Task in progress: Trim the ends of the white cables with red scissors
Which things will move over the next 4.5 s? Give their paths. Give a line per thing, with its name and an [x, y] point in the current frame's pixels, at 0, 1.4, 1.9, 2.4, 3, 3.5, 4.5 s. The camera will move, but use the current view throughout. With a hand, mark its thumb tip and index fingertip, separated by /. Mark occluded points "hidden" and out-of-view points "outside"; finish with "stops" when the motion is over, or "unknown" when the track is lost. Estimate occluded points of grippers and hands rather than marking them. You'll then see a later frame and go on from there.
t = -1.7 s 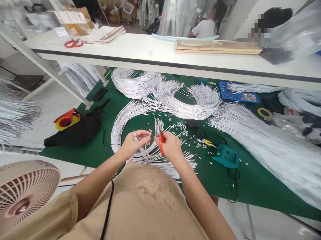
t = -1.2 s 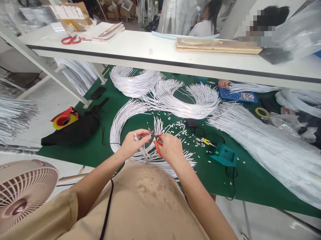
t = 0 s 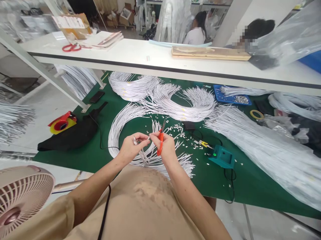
red-handled scissors: [161, 139] [149, 141] [156, 141] [154, 144] [159, 141] [160, 140] [148, 147]
left hand: [149, 141]/[149, 139] [149, 144]/[148, 137] [146, 138]/[145, 137] [148, 140]/[147, 139] [148, 140]/[148, 138] [150, 142]/[147, 136] [150, 150]/[151, 138]
right hand: [152, 135]/[151, 135] [148, 140]/[147, 142] [152, 138]/[152, 141] [154, 143]/[157, 147] [152, 138]/[152, 140] [151, 138]/[150, 137] [146, 146]/[145, 148]

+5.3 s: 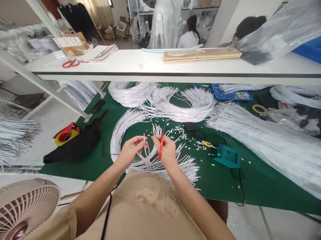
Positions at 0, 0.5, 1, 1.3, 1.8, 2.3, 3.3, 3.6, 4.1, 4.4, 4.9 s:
red-handled scissors: [161, 143] [162, 145] [157, 148] [156, 150] [162, 142] [161, 144] [151, 154] [152, 154] [161, 144] [159, 146] [165, 155]
left hand: [146, 141]/[148, 139] [150, 145]/[151, 138] [149, 144]/[150, 142] [148, 144]/[149, 144] [149, 145]/[150, 143] [148, 143]/[148, 138] [144, 144]/[143, 139] [147, 145]/[148, 141] [147, 144]/[149, 143] [147, 145]/[149, 145] [146, 147]/[146, 145]
right hand: [155, 137]/[152, 138] [154, 141]/[152, 141] [157, 147]/[159, 150] [155, 149]/[158, 151] [153, 140]/[151, 139] [150, 141]/[149, 140] [146, 151]/[146, 149] [146, 152]/[149, 156] [156, 140]/[156, 139] [155, 141]/[155, 143] [159, 150]/[158, 153]

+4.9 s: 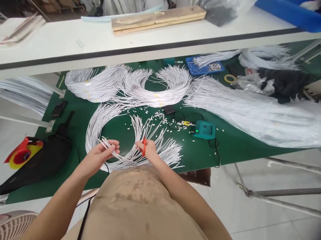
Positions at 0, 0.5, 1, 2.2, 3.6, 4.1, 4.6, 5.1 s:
red-handled scissors: [144, 146] [170, 146] [171, 144] [149, 142] [142, 138] [134, 141] [135, 143] [132, 146]
small bunch of white cables: [113, 153] [133, 138] [141, 122] hidden hidden hidden hidden hidden
small bunch of white cables: hidden hidden hidden [131, 147] [122, 155] [124, 149] [125, 147] [125, 149]
left hand: [115, 146]/[117, 143] [141, 129]/[140, 128] [150, 128]/[149, 130] [138, 137]/[139, 127] [130, 146]/[132, 133] [130, 146]/[132, 136] [132, 149]/[134, 138] [131, 149]/[130, 137]
right hand: [137, 143]/[137, 146] [167, 140]/[165, 142] [168, 139]/[165, 142] [147, 140]/[149, 142] [131, 135]/[131, 140] [129, 139]/[126, 141] [129, 142]/[126, 142] [128, 144]/[127, 146]

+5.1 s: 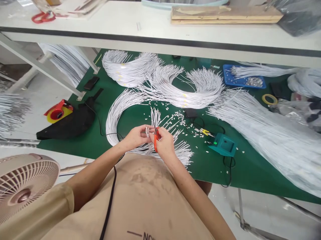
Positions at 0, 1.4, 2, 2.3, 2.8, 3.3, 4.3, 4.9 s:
red-handled scissors: [156, 137] [156, 139] [163, 133] [163, 133] [168, 131] [149, 131] [155, 134] [154, 136]
small bunch of white cables: [148, 139] [142, 141] [143, 142] [144, 142] [144, 142] [144, 137] [141, 140] [140, 140]
left hand: [154, 140]/[154, 129] [151, 134]/[150, 131] [152, 133]/[150, 132] [152, 134]/[150, 131] [152, 136]/[153, 126] [151, 137]/[152, 131] [148, 130]/[147, 128] [146, 128]/[147, 129]
right hand: [153, 134]/[151, 136] [153, 137]/[156, 141] [153, 129]/[152, 129] [154, 130]/[151, 130] [164, 125]/[162, 122] [146, 130]/[146, 134] [155, 132]/[158, 136] [153, 134]/[155, 138]

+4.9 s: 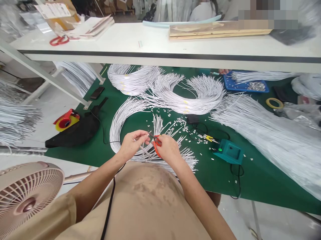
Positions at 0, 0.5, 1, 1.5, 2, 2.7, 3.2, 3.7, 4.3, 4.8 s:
red-handled scissors: [156, 143] [163, 136] [164, 139] [169, 135] [155, 139] [160, 137] [154, 142] [154, 142] [162, 136] [163, 137]
small bunch of white cables: [142, 147] [143, 147] [145, 147] [145, 146] [147, 140] [142, 145] stops
left hand: [148, 136]/[149, 136] [150, 138]/[150, 137] [152, 136]/[151, 128] [150, 140]/[150, 132] [151, 141]/[150, 131] [150, 137]/[150, 132] [149, 136]/[149, 134] [149, 136]/[149, 135] [149, 137]/[149, 135] [150, 136]/[151, 131]
right hand: [155, 142]/[156, 145] [153, 134]/[151, 133] [157, 131]/[155, 133] [163, 128]/[162, 125] [148, 137]/[147, 136] [150, 133]/[150, 136] [151, 140]/[154, 143] [153, 140]/[155, 143] [153, 133]/[151, 133] [152, 133]/[150, 134]

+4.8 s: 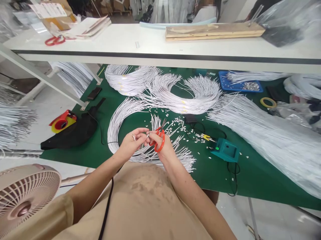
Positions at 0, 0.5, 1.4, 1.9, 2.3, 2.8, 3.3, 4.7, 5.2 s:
red-handled scissors: [160, 137] [154, 142] [160, 137] [155, 140] [154, 142] [158, 141] [159, 136] [154, 136] [150, 140]
left hand: [147, 136]/[149, 131] [142, 129]/[144, 127] [146, 136]/[144, 134] [146, 138]/[146, 135] [145, 138]/[146, 135] [144, 137]/[146, 136] [147, 138]/[149, 140] [145, 138]/[144, 137] [143, 136]/[143, 134]
right hand: [150, 133]/[148, 134] [150, 134]/[149, 137] [151, 131]/[148, 133] [151, 138]/[153, 139] [153, 140]/[156, 143] [153, 138]/[153, 140] [149, 135]/[147, 134] [144, 132]/[144, 133] [148, 139]/[151, 141]

